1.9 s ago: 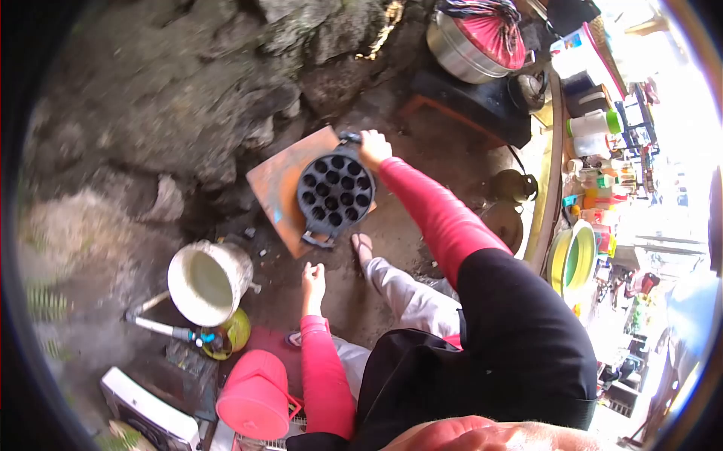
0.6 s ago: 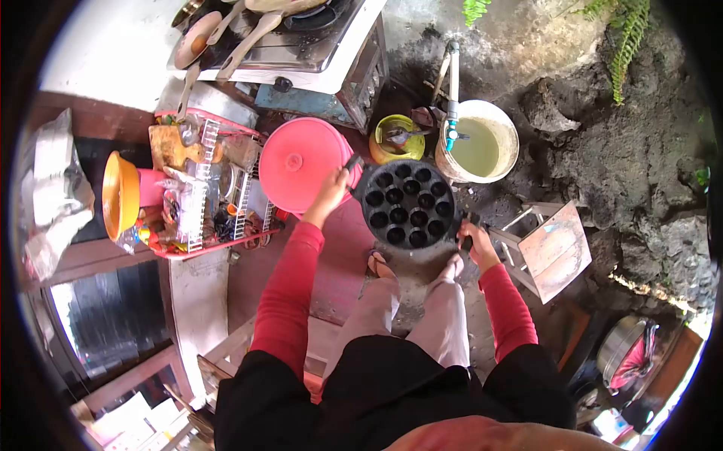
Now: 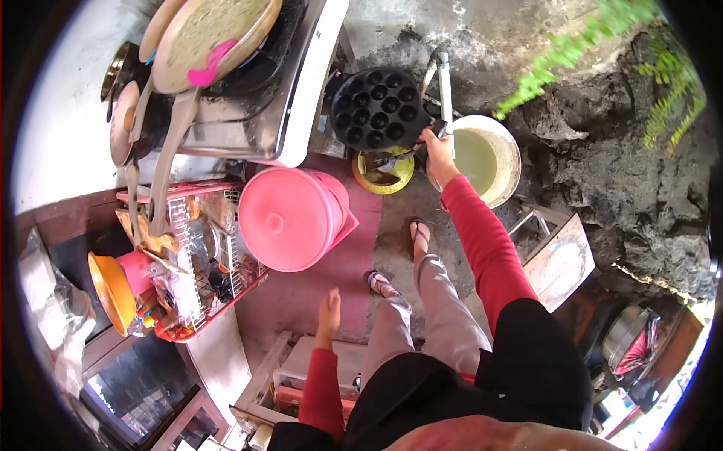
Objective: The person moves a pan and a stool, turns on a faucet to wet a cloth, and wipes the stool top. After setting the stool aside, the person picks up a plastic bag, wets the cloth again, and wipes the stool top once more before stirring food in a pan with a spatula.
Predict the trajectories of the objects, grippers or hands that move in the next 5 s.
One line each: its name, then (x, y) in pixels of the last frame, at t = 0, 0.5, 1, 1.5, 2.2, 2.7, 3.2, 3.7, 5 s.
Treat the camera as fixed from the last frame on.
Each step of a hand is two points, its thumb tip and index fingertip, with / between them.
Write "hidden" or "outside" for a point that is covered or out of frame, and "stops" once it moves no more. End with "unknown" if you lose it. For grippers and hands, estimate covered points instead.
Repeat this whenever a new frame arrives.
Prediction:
black multi-hole cake pan: (378, 109) (340, 84) stops
blue faucet with lever handle on white pipe: (445, 175) (445, 175) (445, 175) (445, 175) (498, 166) (500, 167) (475, 164) (499, 165) (494, 168)
left hand: (336, 292)/(336, 287) (373, 305)/(373, 301) (385, 302)/(384, 295) (457, 115)/(444, 91) (451, 65)/(440, 41) (452, 67)/(442, 43) (449, 66)/(439, 42) (450, 66)/(439, 42) (540, 260)/(531, 253)
right hand: (423, 130)/(422, 129) (359, 100)/(359, 102) (381, 132)/(384, 133) (451, 201)/(486, 189) (495, 173)/(516, 153) (509, 168)/(512, 161) (493, 170)/(484, 174) (501, 162)/(511, 164) (583, 278)/(569, 276)

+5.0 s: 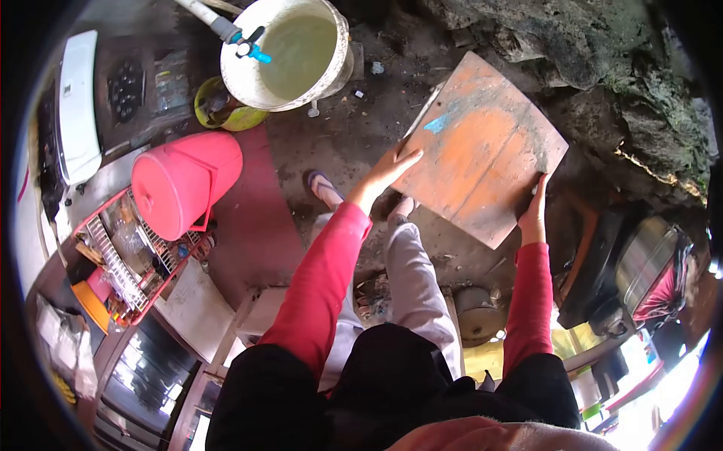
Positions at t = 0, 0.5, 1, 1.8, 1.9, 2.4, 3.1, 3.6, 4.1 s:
wooden stool with orange top: (479, 149) (301, 213) (217, 147) (204, 124) (201, 125) (189, 121) (193, 119) (195, 118) (158, 98)
left hand: (418, 150)/(414, 141) (213, 267)/(229, 248) (139, 183)/(153, 170) (123, 136)/(142, 129) (120, 135)/(139, 127) (120, 131)/(137, 126) (120, 125)/(137, 118) (123, 130)/(138, 125) (139, 153)/(122, 137)
right hand: (547, 173)/(527, 170) (392, 180)/(371, 190) (287, 108)/(283, 129) (281, 84)/(276, 116) (278, 78)/(281, 116) (231, 58)/(239, 39) (290, 53)/(301, 60) (290, 71)/(307, 73) (270, 62)/(275, 60)

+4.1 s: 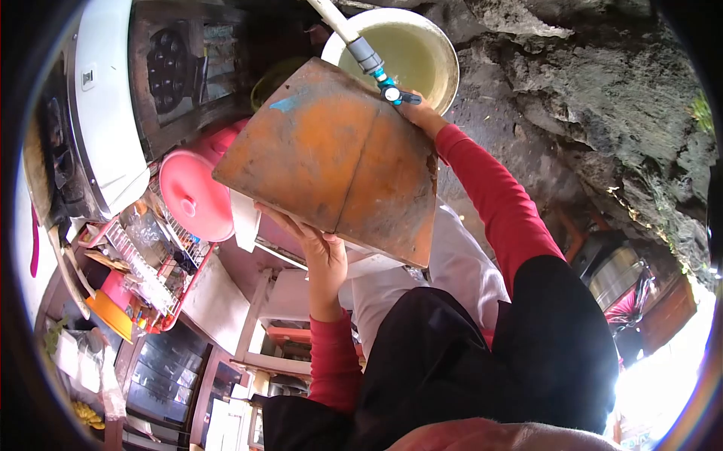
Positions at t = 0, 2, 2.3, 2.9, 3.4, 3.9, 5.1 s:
wooden stool with orange top: (337, 156) hidden (355, 166) (350, 161) (359, 160) hidden hidden
right hand: (390, 96)/(387, 90) (395, 78)/(389, 82) (416, 67)/(407, 69) (326, 84)/(335, 73) (379, 109)/(383, 94) (397, 113)/(390, 101) (379, 114)/(388, 98)

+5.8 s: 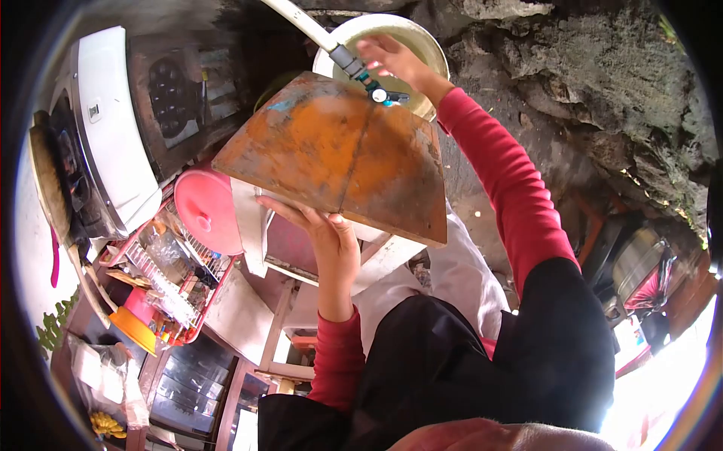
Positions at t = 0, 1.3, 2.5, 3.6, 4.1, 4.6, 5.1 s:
wooden stool with orange top: hidden (312, 150) (328, 138) (336, 116) (343, 119) (333, 121) (329, 125)
blue faucet with lever handle on white pipe: (378, 95) (424, 47) stops
right hand: (356, 46)/(363, 40) outside (308, 83)/(318, 73) (396, 188)/(367, 139) (384, 119)/(381, 97) (421, 44)/(409, 42) (298, 63)/(304, 59)

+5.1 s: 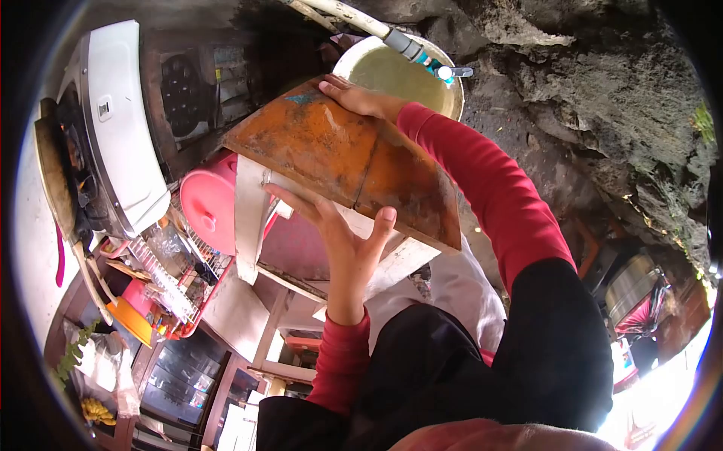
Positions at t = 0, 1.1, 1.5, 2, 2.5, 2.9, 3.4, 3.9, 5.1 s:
wooden stool with orange top: (350, 160) (340, 167) (347, 178) (348, 171) (350, 165) (354, 164) (358, 165) stops
right hand: (317, 78)/(322, 72) (392, 81)/(373, 93) (254, 151)/(241, 116) (420, 95)/(416, 96) (404, 117)/(373, 129) (422, 173)/(411, 139) (413, 119)/(411, 110) (439, 75)/(428, 78) (420, 138)/(418, 128)

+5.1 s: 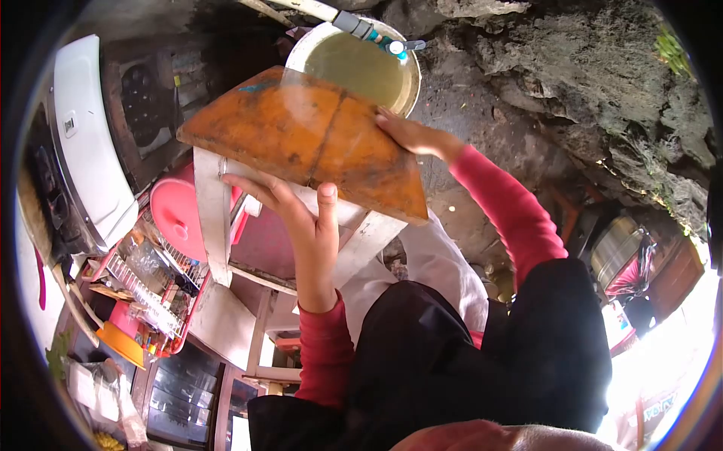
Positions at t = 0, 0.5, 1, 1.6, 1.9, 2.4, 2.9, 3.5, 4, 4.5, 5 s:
wooden stool with orange top: (312, 139) (312, 139) (306, 135) (300, 134) (294, 141) (297, 144) (293, 140) (298, 131) (314, 136) (310, 133) (307, 138)
left hand: (331, 178)/(250, 157) (332, 177)/(248, 156) (336, 178)/(248, 155) (346, 178)/(238, 161) (336, 185)/(239, 166) (350, 181)/(237, 166) (342, 184)/(234, 169) (311, 188)/(247, 161) (312, 175)/(248, 153) stops
right hand: (378, 115)/(376, 107) (377, 47)/(368, 51) (329, 92)/(322, 80) (363, 67)/(359, 71) (391, 50)/(382, 51) (264, 93)/(255, 80) (404, 39)/(394, 39) (298, 210)/(265, 152) (362, 91)/(362, 85) (402, 43)/(392, 44) (296, 96)/(281, 93)

